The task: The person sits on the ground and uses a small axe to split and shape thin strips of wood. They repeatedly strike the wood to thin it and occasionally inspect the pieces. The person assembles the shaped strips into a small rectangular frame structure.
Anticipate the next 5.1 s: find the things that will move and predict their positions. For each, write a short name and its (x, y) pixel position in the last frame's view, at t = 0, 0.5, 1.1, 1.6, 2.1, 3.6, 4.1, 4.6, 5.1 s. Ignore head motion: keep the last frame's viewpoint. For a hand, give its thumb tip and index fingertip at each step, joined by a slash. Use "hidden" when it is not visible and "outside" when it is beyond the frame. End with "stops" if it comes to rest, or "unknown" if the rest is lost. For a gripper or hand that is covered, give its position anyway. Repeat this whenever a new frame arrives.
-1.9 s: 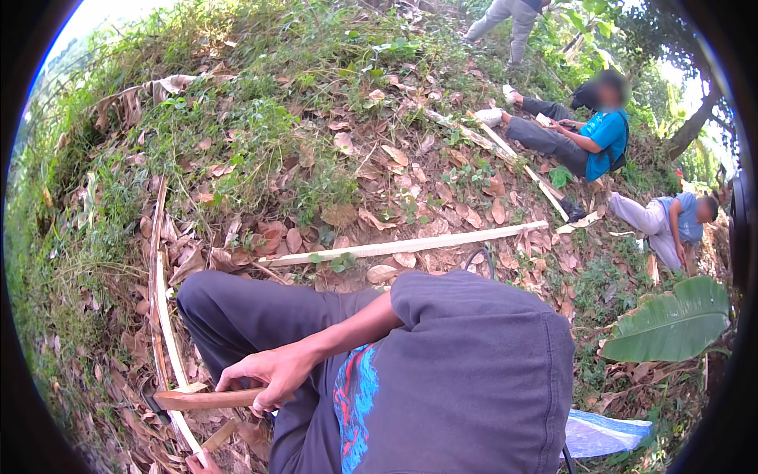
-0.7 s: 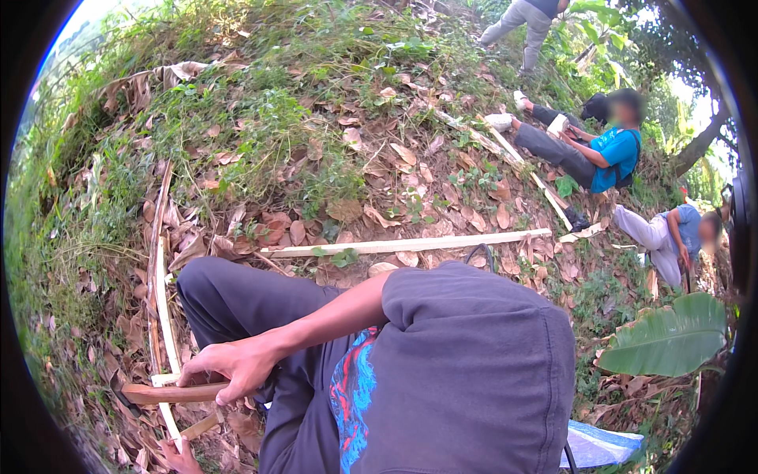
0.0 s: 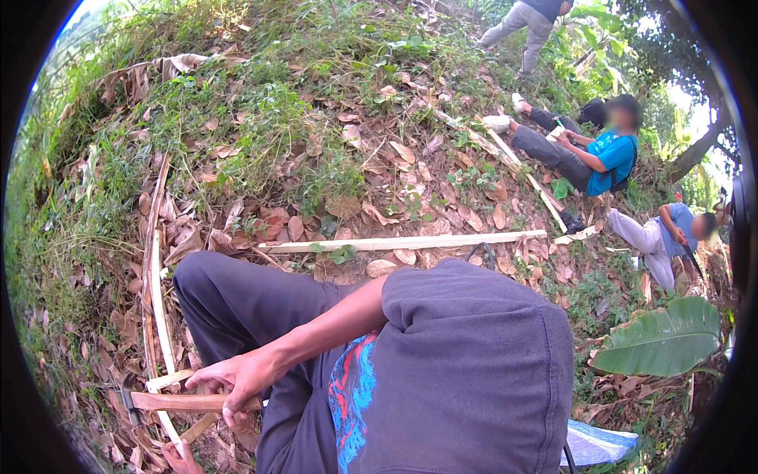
claw hammer with wooden handle: (187, 403) (202, 398) (193, 418) (189, 415) (193, 416) (183, 433) (190, 430) (185, 431) (202, 435)
pale wood strip with short crosspieces: (175, 441) (183, 454) (191, 458) (194, 460) (198, 461) (201, 462) stops
left hand: (179, 447)/(167, 443) (185, 446)/(178, 448) (189, 446)/(176, 442) (188, 446)/(179, 441) (190, 446)/(181, 444) (188, 441)/(181, 439) stops
right hand: (229, 420)/(193, 400) (241, 406)/(211, 391) (231, 419)/(200, 406) (230, 415)/(196, 402) (231, 416)/(198, 400) (197, 439)/(204, 431) (203, 437)/(214, 429) (200, 439)/(212, 431) (207, 438)/(219, 431)

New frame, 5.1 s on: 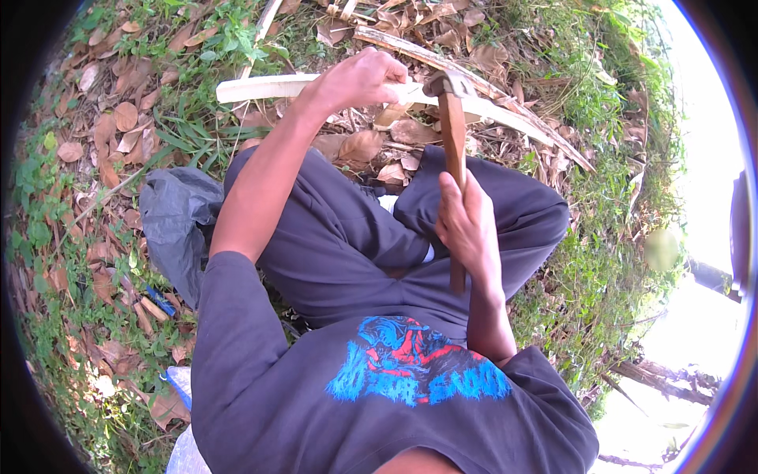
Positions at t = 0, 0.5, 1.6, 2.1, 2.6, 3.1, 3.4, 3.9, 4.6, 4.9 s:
claw hammer with wooden handle: (456, 168) (480, 162) (568, 315) (576, 278) (580, 400) (570, 447) (575, 443) (574, 443) (596, 228) (510, 176)
pale wood strip with short crosspieces: (353, 88) (353, 95) (394, 74) (382, 72) (395, 76) (419, 75) (418, 72) (419, 76) (351, 77) (361, 79)
left hand: (404, 100)/(406, 85) (396, 105)/(399, 93) (389, 91)/(386, 67) (387, 89)/(385, 61) (396, 92)/(395, 68) (387, 85)/(390, 62) (385, 83)/(386, 63) (384, 80)/(391, 65) (382, 89)/(396, 72) (400, 91)/(408, 75)
right hand: (454, 177)/(451, 197) (457, 179)/(449, 197) (571, 310)/(558, 310) (574, 277)/(562, 276) (582, 389)/(574, 390) (575, 438)/(569, 433) (577, 436)/(572, 431) (577, 433)/(571, 429) (575, 248)/(574, 244) (484, 202)/(491, 214)

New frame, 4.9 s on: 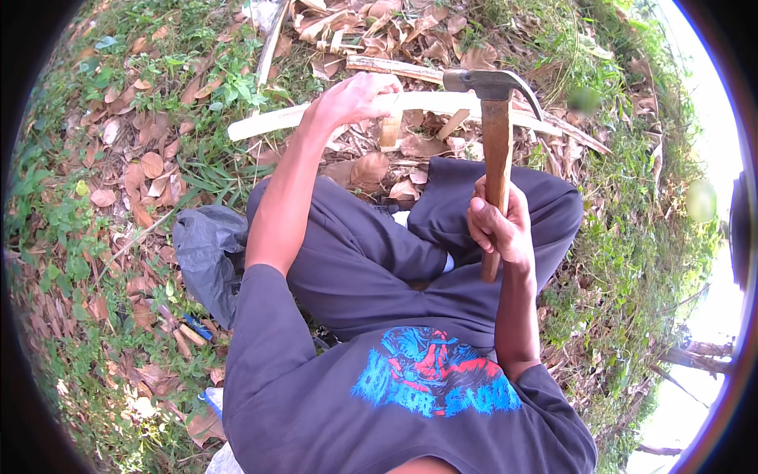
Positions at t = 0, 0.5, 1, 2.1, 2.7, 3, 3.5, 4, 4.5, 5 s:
claw hammer with wooden handle: (497, 166) (502, 175) (470, 173) (588, 219) (575, 203) (581, 204) (498, 185) (467, 168) (467, 173) (459, 174)
pale wood strip with short crosspieces: (353, 104) (354, 115) (350, 115) (419, 113) (425, 103) (380, 104) (349, 111) (346, 119) stops
left hand: (390, 109)/(396, 92) (390, 116)/(403, 102) (386, 115)/(396, 106) (397, 118)/(398, 105) (409, 114)/(419, 103) (373, 105)/(389, 94) (382, 115)/(396, 104) (389, 119)/(403, 102) (394, 116)/(398, 108) (395, 119)/(395, 113)
right hand: (474, 197)/(486, 208) (482, 191)/(491, 204) (451, 193)/(457, 200) (584, 210)/(577, 210) (572, 193)/(566, 206) (572, 205)/(567, 214) (483, 210)/(486, 200) (452, 182)/(454, 182) (452, 186)/(457, 192) (448, 183)/(452, 196)

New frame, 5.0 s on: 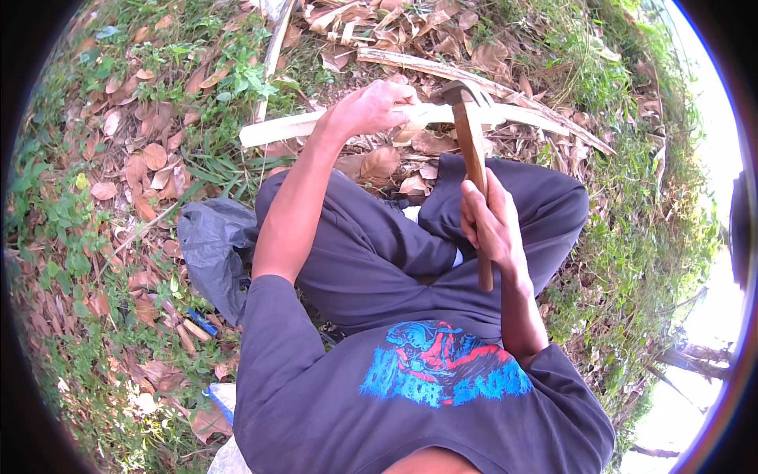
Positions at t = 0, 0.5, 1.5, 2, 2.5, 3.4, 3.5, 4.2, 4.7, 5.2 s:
claw hammer with wooden handle: (475, 173) (476, 179) (459, 113) (448, 108) (313, 159) (327, 173) (326, 173) (368, 171) (368, 182) (372, 179)
pale wood strip with short crosspieces: (360, 117) (359, 119) (375, 114) (380, 108) (382, 109) (378, 105) (377, 106) (375, 106) (377, 113) (381, 110)
left hand: (409, 115)/(409, 108) (409, 116)/(410, 109) (417, 159)/(406, 161) (469, 134)/(456, 100) (355, 197)/(335, 184) (350, 206)/(349, 192) (349, 206)/(349, 192) (377, 196)/(371, 177) (380, 196)/(370, 182) (386, 194)/(366, 172)
right hand: (465, 182)/(468, 195) (464, 195)/(468, 201) (452, 106)/(434, 101) (460, 91)/(431, 85) (407, 121)/(408, 95) (399, 106)/(400, 89) (399, 106)/(399, 88) (398, 119)/(401, 95) (410, 130)/(398, 105) (405, 124)/(398, 110)

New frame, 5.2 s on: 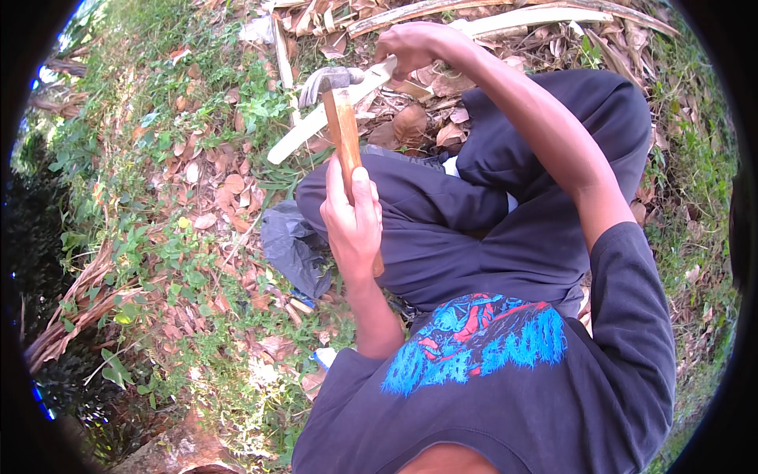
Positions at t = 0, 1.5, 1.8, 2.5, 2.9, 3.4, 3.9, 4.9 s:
claw hammer with wooden handle: (349, 160) (354, 142) (326, 137) (296, 137) (336, 133) (308, 141) (326, 152) (337, 134)
left hand: (360, 171)/(349, 154) (346, 161)/(330, 143) (338, 158)/(319, 141) (326, 158)/(302, 136) (329, 151)/(306, 130) (325, 158)/(304, 140) (339, 169)/(321, 146) (339, 145)/(319, 126)
right hand: (399, 83)/(390, 72) (393, 82)/(380, 69) (395, 83)/(381, 70) (395, 81)/(382, 68) (393, 80)/(380, 65) (391, 84)/(380, 66) (388, 66)/(376, 56) (386, 72)/(394, 58)

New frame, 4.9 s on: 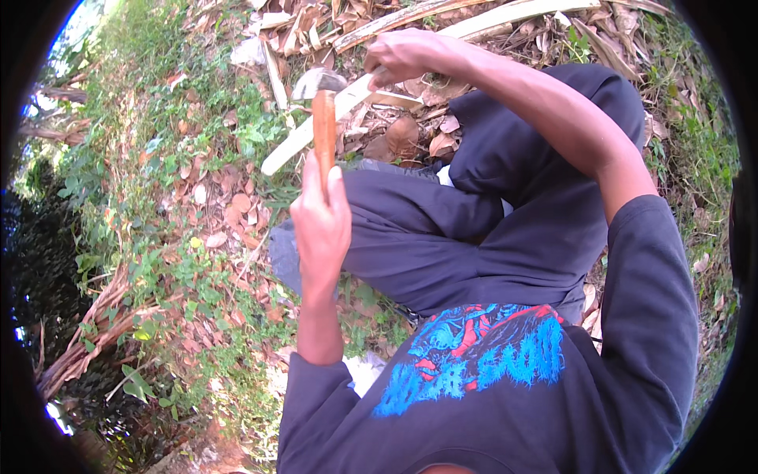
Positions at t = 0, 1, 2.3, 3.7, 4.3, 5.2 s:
claw hammer with wooden handle: (324, 160) (284, 190) (266, 140) (228, 156) (255, 139) (312, 151)
left hand: (326, 171)/(307, 152) (300, 210)/(289, 186) (292, 151)/(285, 133) (285, 166)/(266, 143) (295, 154)/(271, 132) (312, 155)/(306, 137)
right hand: (371, 88)/(380, 72) (364, 85)/(364, 77) (368, 80)/(374, 79) (369, 87)/(364, 78) (372, 85)/(367, 78) (366, 83)/(370, 75)

